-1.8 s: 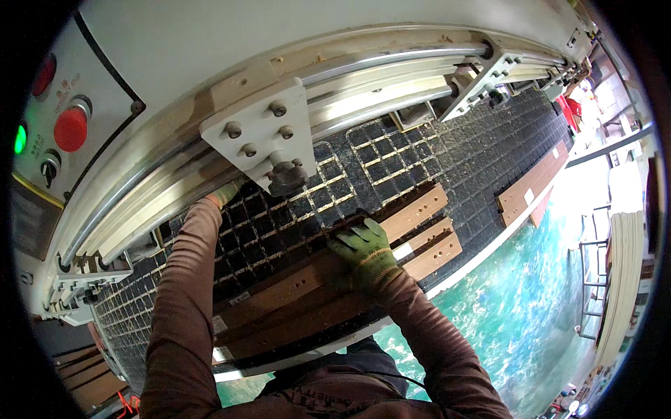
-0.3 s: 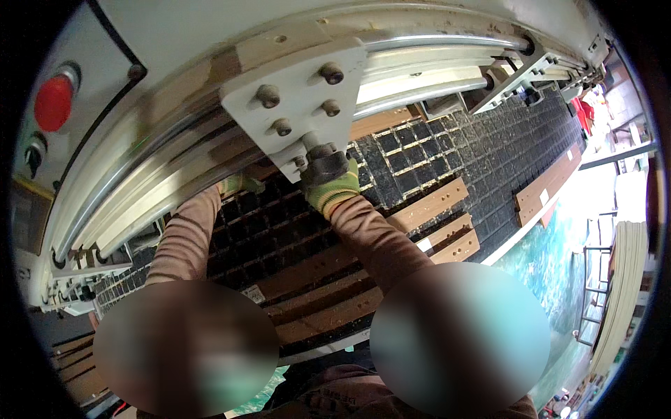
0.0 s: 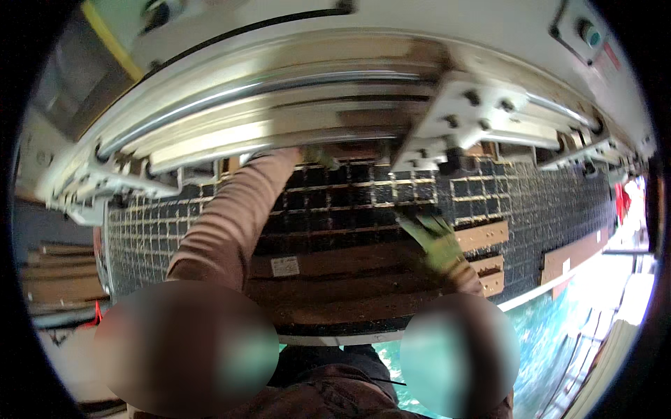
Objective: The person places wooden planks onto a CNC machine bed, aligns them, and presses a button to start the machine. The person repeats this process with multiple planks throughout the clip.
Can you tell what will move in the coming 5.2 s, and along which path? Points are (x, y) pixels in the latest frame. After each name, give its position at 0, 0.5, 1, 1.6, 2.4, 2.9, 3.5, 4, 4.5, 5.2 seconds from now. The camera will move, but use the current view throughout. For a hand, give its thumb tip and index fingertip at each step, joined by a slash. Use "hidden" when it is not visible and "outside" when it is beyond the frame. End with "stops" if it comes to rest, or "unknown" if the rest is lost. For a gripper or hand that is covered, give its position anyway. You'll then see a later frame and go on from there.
brown wooden plank with white labels: (362, 259) (349, 224) (351, 188) (354, 155) (354, 148) (353, 149) (353, 147) (353, 147) (336, 144) (360, 145)
left hand: (331, 142)/(318, 104) (357, 248)/(359, 209) (343, 208)/(344, 173) (347, 171)/(347, 146) (332, 161)/(326, 133) (331, 156)/(326, 130) (332, 156)/(328, 129) (336, 157)/(329, 132) (336, 156)/(331, 134) (327, 154)/(323, 130)
right hand: (406, 249)/(399, 220) (406, 240)/(407, 210) (413, 268)/(423, 250) (412, 268)/(421, 251) (415, 269)/(424, 254) (416, 269)/(426, 254) (417, 269)/(426, 255) (419, 268)/(425, 253) (423, 265)/(429, 252) (418, 269)/(425, 254)

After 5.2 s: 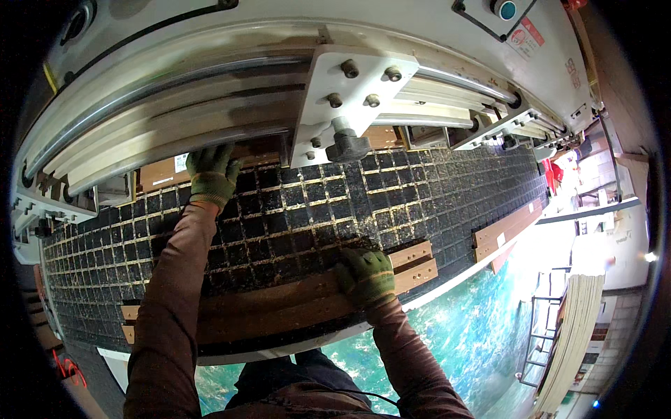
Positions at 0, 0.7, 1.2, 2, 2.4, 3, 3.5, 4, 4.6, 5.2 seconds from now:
brown wooden plank with white labels: (267, 150) (264, 152) (259, 151) (253, 151) (265, 147) (275, 146) stops
left hand: (236, 163)/(231, 139) (237, 171)/(234, 146) (230, 169)/(233, 142) (221, 167)/(227, 142) (230, 170)/(235, 142) (250, 314)/(233, 277) (233, 287)/(212, 269) (240, 299)/(217, 280) (236, 285)/(215, 267) (240, 290)/(218, 272)
right hand: (342, 267)/(347, 250) (340, 267)/(346, 250) (449, 151)/(488, 113) (459, 91)/(493, 54) (343, 270)/(353, 256) (329, 260)/(337, 249) (327, 248)/(330, 238) (324, 249)/(324, 238) (326, 240)/(328, 230) (328, 248)/(331, 237)

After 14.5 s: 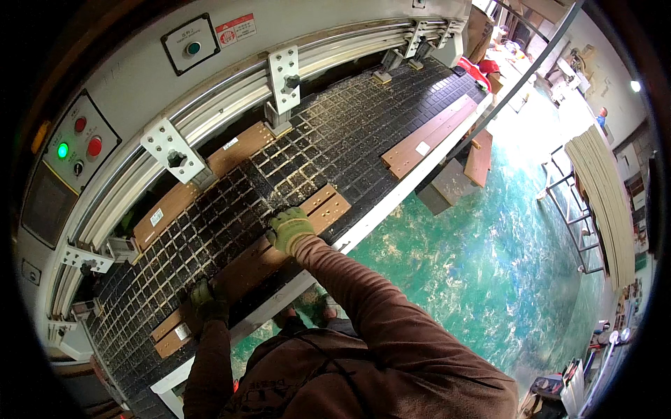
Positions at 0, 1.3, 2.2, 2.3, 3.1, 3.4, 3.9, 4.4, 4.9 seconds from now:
brown wooden plank with white labels: hidden hidden (214, 195) (213, 198) (224, 236) stops
brown wooden plank with white labels: (197, 184) (197, 184) (222, 206) (222, 209) (234, 246) stops
left hand: (215, 282)/(204, 280) (210, 249)/(196, 238) (201, 217)/(189, 211) (204, 221)/(192, 214) (219, 256)/(205, 239) (220, 258)/(203, 242) (233, 274)/(209, 249) (244, 281)/(229, 263) (246, 287)/(228, 268)
right hand: (271, 234)/(276, 225) (286, 231)/(292, 224) (278, 234)/(281, 231) (278, 234)/(282, 229) (323, 290)/(323, 275) (334, 297)/(336, 285) (329, 286)/(329, 276) (382, 177)/(402, 170) (396, 178)/(411, 175)

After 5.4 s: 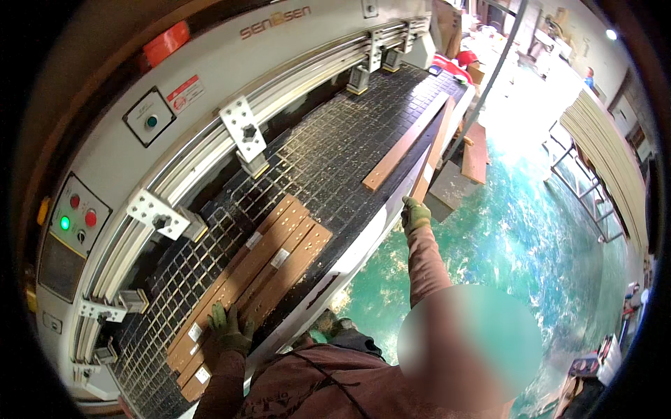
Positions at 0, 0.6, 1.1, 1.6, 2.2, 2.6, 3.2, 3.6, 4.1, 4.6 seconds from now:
brown wooden plank with white labels: (434, 153) (428, 137) (251, 224) (239, 277) (198, 253) (211, 234) (206, 233) (203, 232) (200, 231) (185, 235)
left hand: (253, 323)/(232, 306) (280, 303)/(256, 276) (313, 258)/(322, 252) (228, 276)/(236, 274) (208, 285)/(185, 268) (195, 264)/(181, 250) (190, 253)/(184, 248) (191, 252)/(184, 246) (193, 245)/(183, 239) (228, 315)/(215, 293)
right hand: (406, 196)/(410, 202) (381, 285)/(387, 266) (398, 295)/(390, 287) (363, 238)/(353, 214) (275, 211)/(268, 195) (267, 247)/(270, 236) (272, 247)/(271, 236) (277, 246)/(274, 236) (274, 245)/(274, 235) (284, 247)/(271, 236)

